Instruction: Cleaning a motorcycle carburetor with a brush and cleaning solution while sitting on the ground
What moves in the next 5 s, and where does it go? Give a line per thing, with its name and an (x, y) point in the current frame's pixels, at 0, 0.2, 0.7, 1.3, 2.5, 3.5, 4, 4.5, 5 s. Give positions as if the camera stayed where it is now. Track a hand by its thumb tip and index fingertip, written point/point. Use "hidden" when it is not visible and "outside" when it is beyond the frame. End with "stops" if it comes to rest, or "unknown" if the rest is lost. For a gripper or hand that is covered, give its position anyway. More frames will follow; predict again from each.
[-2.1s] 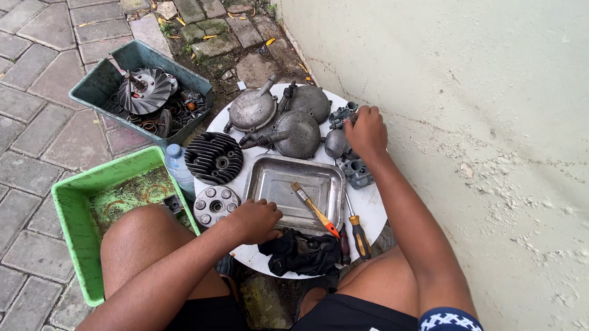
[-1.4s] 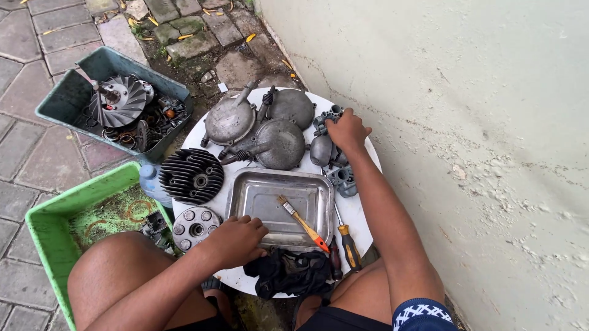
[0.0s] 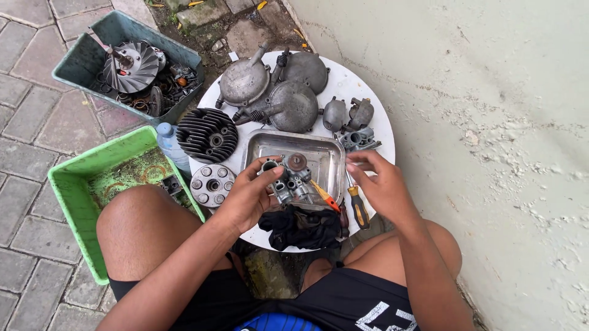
grey metal carburetor body: (285, 181) (281, 177) (281, 179) (274, 180) (261, 163) (258, 167) stops
long screwdriver with dark red handle: (343, 210) (343, 210) (346, 205) (357, 207) (383, 226) (355, 232) (357, 236) (357, 232) (360, 231)
small carburetor cap with orange float: (296, 163) (287, 156) (285, 159) (279, 161) (287, 165) (281, 173) (278, 170) stops
left hand: (282, 170)/(283, 160) (274, 167)/(273, 165) (270, 171)/(266, 160) (265, 170)/(262, 161) (272, 172)/(257, 148) (275, 183)/(256, 147) (273, 182)/(255, 147) (268, 180)/(251, 144) (268, 182)/(252, 145)
right hand: (349, 166)/(349, 154) (357, 201)/(370, 196) (340, 217)/(352, 217) (356, 225)/(370, 224) (402, 261)/(385, 234) (374, 260)/(365, 234) (380, 255)/(372, 263) (377, 255)/(371, 242) (371, 254)/(381, 239)

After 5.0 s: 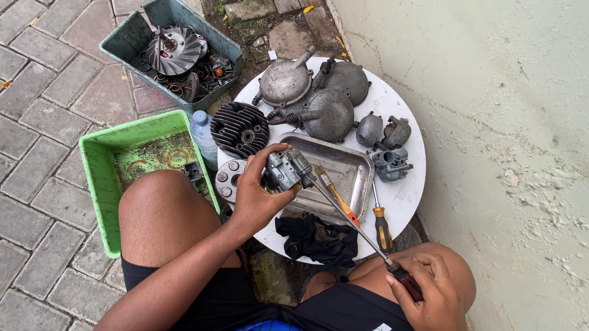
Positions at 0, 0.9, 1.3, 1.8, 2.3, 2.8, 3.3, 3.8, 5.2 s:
long screwdriver with dark red handle: (379, 252) (378, 248) (377, 249) (374, 255) (376, 265) (373, 263) (371, 265) (365, 266) (372, 255)
right hand: (389, 278)/(401, 264) (387, 272)/(400, 261) (388, 275)/(402, 262) (386, 286)/(387, 271) (391, 295)/(381, 281) (389, 291)/(383, 297) (386, 295)/(380, 297) (378, 296)/(376, 305) (383, 284)/(396, 272)

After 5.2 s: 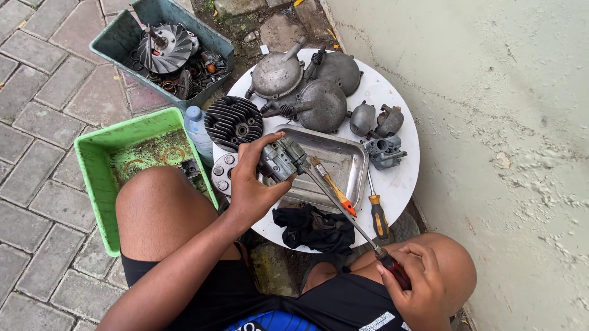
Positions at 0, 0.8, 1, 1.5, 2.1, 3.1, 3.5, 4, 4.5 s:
right hand: (380, 267)/(392, 254) (382, 268)/(391, 257) (379, 266)/(395, 256) (390, 264)/(398, 246) (386, 264)/(397, 254) (389, 268)/(399, 255) (390, 270)/(396, 257) (382, 275)/(375, 276) (383, 276)/(377, 276)

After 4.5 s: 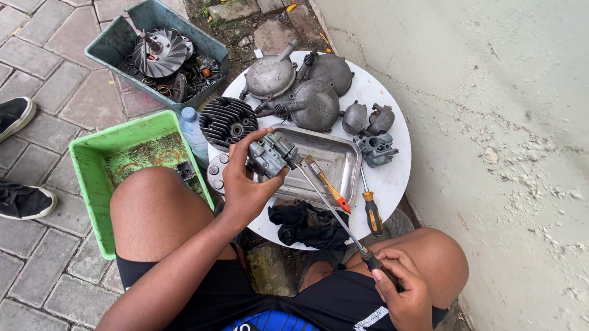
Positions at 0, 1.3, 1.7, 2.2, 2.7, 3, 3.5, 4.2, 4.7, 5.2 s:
grey metal carburetor body: (270, 155) (268, 155) (269, 156) (268, 158) (265, 157) (267, 157) (265, 158) (266, 161) (273, 164) (276, 167)
long screwdriver with dark red handle: (355, 240) (353, 240) (352, 241) (354, 237) (357, 239) (358, 238) (356, 240) (358, 243) (385, 193) (367, 164)
small carburetor cap with orange float: (293, 157) (292, 158) (292, 160) (292, 161) (288, 160) (290, 161) (288, 162) (289, 165) (296, 169) (299, 173)
left hand: (283, 171)/(265, 131) (282, 170)/(263, 132) (282, 173)/(264, 134) (282, 173)/(264, 134) (279, 173)/(263, 134) (281, 173)/(263, 136) (278, 174)/(263, 134) (280, 176)/(262, 137) (286, 181)/(266, 139) (291, 185)/(272, 142)
right hand: (376, 269)/(370, 269) (376, 269)/(368, 268) (373, 271)/(367, 270) (376, 269)/(374, 255) (378, 266)/(377, 252) (371, 266)/(382, 254) (369, 269)/(377, 255) (368, 268)/(381, 252) (386, 217)/(403, 213) (372, 185)/(382, 178)

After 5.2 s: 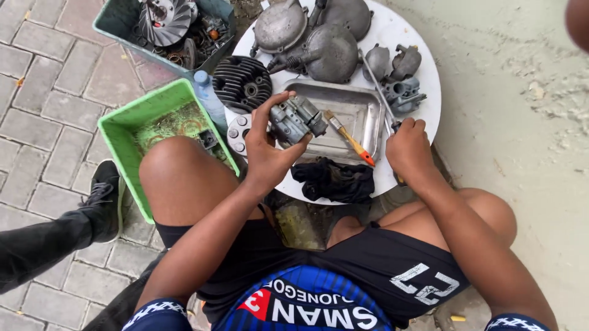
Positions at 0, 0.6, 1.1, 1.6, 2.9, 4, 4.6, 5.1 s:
grey metal carburetor body: (293, 120) (296, 120) (294, 121) (298, 127) (302, 132) (303, 130) (303, 126) (304, 123)
long screwdriver with dark red handle: (390, 113) (386, 121) (382, 128) stops
left hand: (310, 138)/(287, 93) (312, 140)/(288, 96) (308, 140)/(285, 96) (308, 143)/(290, 102) (318, 147)/(295, 108) (317, 144)/(299, 106) stops
right hand: (396, 136)/(407, 128) (390, 143)/(403, 131) (381, 150)/(393, 129) (336, 140)/(342, 136) (327, 137)/(332, 133) (330, 127)/(331, 132) (328, 129)/(336, 128) (324, 130)/(332, 128)

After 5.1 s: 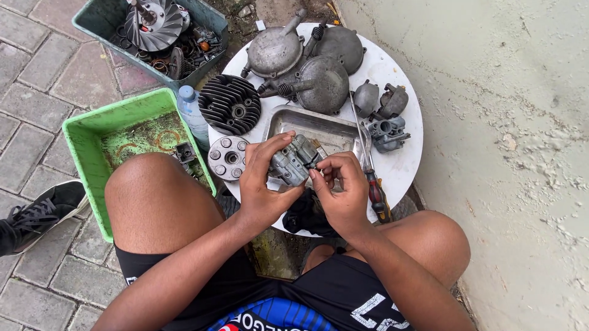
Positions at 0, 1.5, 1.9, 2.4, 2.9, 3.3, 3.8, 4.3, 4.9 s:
grey metal carburetor body: (293, 161) (282, 153) (279, 148) (273, 147) (278, 150) (283, 154) (283, 156) (278, 153) (296, 159)
small carburetor cap with orange float: (314, 161) (307, 156) (307, 155) (310, 156) (329, 152) (326, 146) (328, 145) stops
left hand: (306, 173)/(290, 140) (300, 169)/(275, 128) (294, 162)/(270, 126) (286, 151)/(265, 124) (284, 146)/(268, 124) (276, 143)/(274, 126) (274, 135)/(274, 144) (279, 142)/(262, 139) (295, 168)/(281, 139)
right hand: (313, 167)/(321, 167) (327, 166)/(334, 165) (306, 170)/(320, 138) (316, 167)/(324, 153) (342, 156)/(342, 146) (333, 153)/(341, 135) (336, 153)/(339, 138) (332, 159)/(330, 150) (320, 181)/(323, 169)

